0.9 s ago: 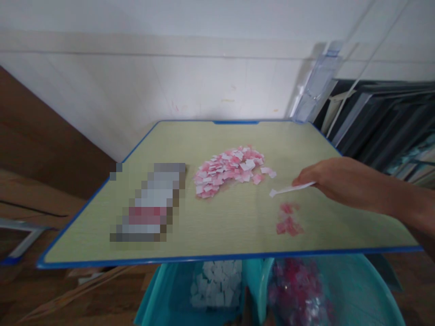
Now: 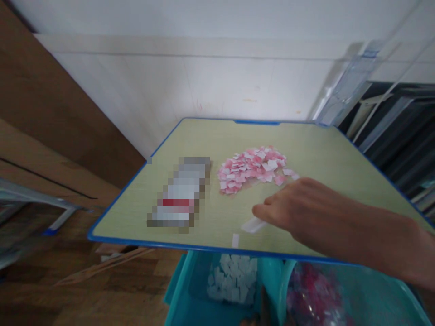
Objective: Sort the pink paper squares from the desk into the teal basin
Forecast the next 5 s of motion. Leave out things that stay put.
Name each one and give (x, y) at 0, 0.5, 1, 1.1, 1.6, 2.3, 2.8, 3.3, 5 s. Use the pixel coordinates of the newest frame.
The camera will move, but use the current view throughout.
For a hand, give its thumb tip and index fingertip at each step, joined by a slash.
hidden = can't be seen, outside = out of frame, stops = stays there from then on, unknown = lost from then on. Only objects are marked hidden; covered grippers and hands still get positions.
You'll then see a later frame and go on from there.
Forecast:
white plastic scraper: (256, 224) (248, 254) (310, 200) (322, 193) (329, 180) (314, 200) (324, 228) (318, 236) (301, 168)
small bunch of pink paper squares: (315, 224) (315, 224) (315, 224) (315, 224) (315, 224) (316, 231) (325, 262) hidden hidden
right hand: (284, 222)/(269, 227) (290, 240)/(274, 257) (331, 195)/(306, 205) (337, 189)/(317, 199) (329, 177)/(329, 180) (315, 204)/(314, 199) (323, 230)/(320, 223) (334, 235)/(327, 233) (314, 171)/(310, 168)

